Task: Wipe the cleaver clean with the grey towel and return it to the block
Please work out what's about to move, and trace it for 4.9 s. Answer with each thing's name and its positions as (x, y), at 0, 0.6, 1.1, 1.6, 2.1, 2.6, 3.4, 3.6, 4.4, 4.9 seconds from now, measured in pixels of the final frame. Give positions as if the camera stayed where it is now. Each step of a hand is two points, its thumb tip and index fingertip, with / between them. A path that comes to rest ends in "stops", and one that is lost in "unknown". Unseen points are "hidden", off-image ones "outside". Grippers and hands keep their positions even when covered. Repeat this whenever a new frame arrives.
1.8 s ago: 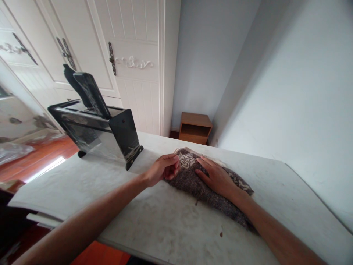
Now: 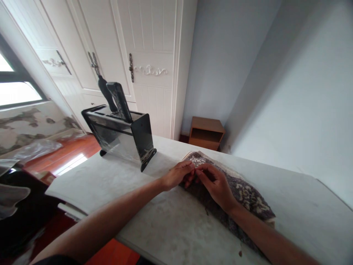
steel cleaver with black handle: (125, 112) (125, 112) (125, 112) (125, 112) (125, 112) (125, 112) (124, 113) (121, 113) (92, 30) (191, 103)
left hand: (197, 164)/(192, 174) (197, 167)/(194, 179) (197, 168)/(196, 178) (197, 170)/(198, 178) (181, 173)/(179, 183) (109, 93)/(96, 79) (127, 88)/(118, 82) (120, 73)/(111, 64) unknown
right hand: (197, 172)/(195, 172) (196, 172)/(197, 175) (197, 171)/(198, 176) (198, 171)/(199, 179) (198, 173)/(198, 176) (195, 181)/(202, 165) (217, 193)/(224, 171) (217, 192)/(224, 171) (217, 191)/(224, 171) (221, 188)/(226, 171)

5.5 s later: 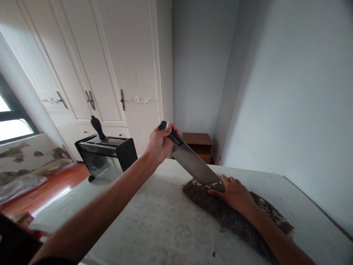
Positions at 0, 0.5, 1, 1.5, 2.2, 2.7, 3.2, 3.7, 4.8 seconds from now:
steel cleaver with black handle: (189, 159) (189, 162) (181, 165) (201, 167) (205, 173) (195, 163) (198, 170) (201, 177) (202, 174)
grey patterned towel: (233, 215) (232, 214) (216, 213) (212, 199) (213, 204) (225, 191) (209, 207) (210, 210) (224, 206)
left hand: (173, 125)/(170, 126) (161, 138)/(157, 142) (153, 148)/(152, 151) (175, 160)/(178, 163) (196, 191)/(187, 195) (195, 186)/(190, 186) (196, 193)/(194, 192) (198, 196)/(196, 196) (197, 194)/(195, 197)
right hand: (210, 189)/(221, 177) (217, 178)/(221, 182) (218, 175)/(213, 176) (231, 172)/(224, 170) (235, 169)/(222, 166) (236, 169)/(244, 167) (207, 183)/(207, 179) (210, 183)/(208, 181) (221, 176)/(223, 177)

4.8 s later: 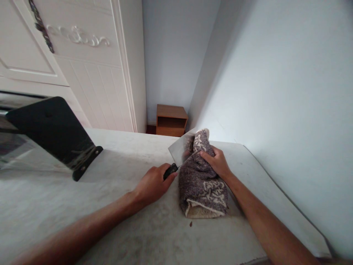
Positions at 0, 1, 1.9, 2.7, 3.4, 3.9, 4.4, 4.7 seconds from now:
steel cleaver with black handle: (181, 150) (184, 143) (180, 148) (182, 146) (182, 146) (180, 145) (185, 148) (193, 148)
grey patterned towel: (201, 179) (207, 211) (204, 202) (204, 210) (205, 212) (203, 205) (198, 209) (198, 211)
right hand: (201, 151)/(201, 152) (192, 170)/(194, 172) (195, 161)/(186, 148) (188, 166)/(177, 162) (190, 167)/(180, 168) (196, 160)/(188, 156) (192, 161)/(186, 154) (191, 163)/(184, 157)

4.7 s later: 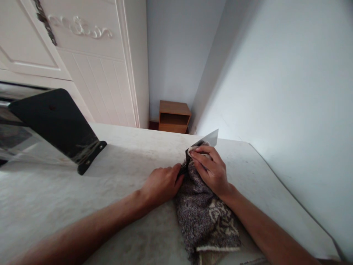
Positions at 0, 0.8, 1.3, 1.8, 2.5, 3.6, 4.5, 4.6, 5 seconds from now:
steel cleaver with black handle: (197, 144) (193, 150) (190, 147) (193, 149) (191, 147) (183, 139) (188, 156) (189, 156) (192, 154)
grey patterned towel: (204, 209) (212, 183) (214, 182) (217, 179) (216, 180) (212, 177) (207, 201) (209, 197) (217, 180)
left hand: (182, 175)/(179, 172) (180, 174)/(179, 174) (178, 170)/(177, 172) (174, 169)/(173, 170) (174, 167)/(173, 169) (170, 160)/(169, 153) (170, 165)/(172, 159) stops
right hand: (196, 160)/(189, 153) (219, 141)/(215, 136) (219, 141)/(215, 142) (225, 137)/(222, 134) (220, 139)/(216, 137) (231, 137)/(227, 140) (202, 160)/(201, 154) (208, 156)/(205, 152) (232, 139)/(230, 137)

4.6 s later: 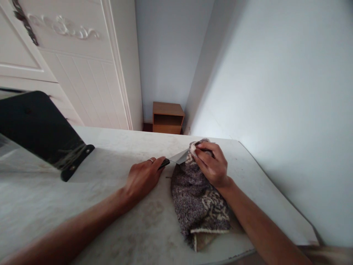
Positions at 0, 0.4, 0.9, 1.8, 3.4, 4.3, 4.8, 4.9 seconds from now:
steel cleaver with black handle: (180, 157) (183, 155) (190, 144) (164, 131) (170, 133) (190, 139) (181, 149) (181, 149)
grey patterned towel: (197, 196) (207, 179) (206, 179) (195, 199) hidden (182, 206) (189, 190) (192, 184)
left hand: (162, 167)/(164, 160) (162, 166)/(164, 160) (165, 164)/(164, 161) (159, 149)/(155, 158) (159, 150)/(155, 157) (170, 162)/(165, 164) stops
right hand: (196, 155)/(193, 152) (219, 138)/(218, 135) (216, 138)/(217, 141) (194, 152)/(190, 157) unknown

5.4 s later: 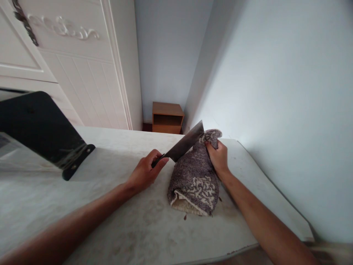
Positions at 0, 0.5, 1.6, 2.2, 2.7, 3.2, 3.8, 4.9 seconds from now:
steel cleaver with black handle: (182, 146) (179, 144) (178, 154) (181, 154) (180, 151) (182, 146) (184, 141) (170, 135)
grey patterned towel: (195, 173) (197, 167) (193, 179) (204, 174) (209, 179) (206, 200) (201, 207) (188, 196)
left hand: (167, 158)/(162, 163) (165, 155)/(160, 162) (170, 162)/(165, 165) (169, 163)/(163, 166) (167, 161)/(160, 164) (166, 158)/(161, 163) (167, 155)/(164, 163) (168, 161)/(167, 155)
right hand: (206, 141)/(207, 145) (213, 141)/(213, 143) (196, 153)/(191, 140) (211, 141)/(210, 139) (213, 141)/(213, 143) (199, 146)/(195, 148) (195, 163)/(188, 156) (191, 147)/(184, 145)

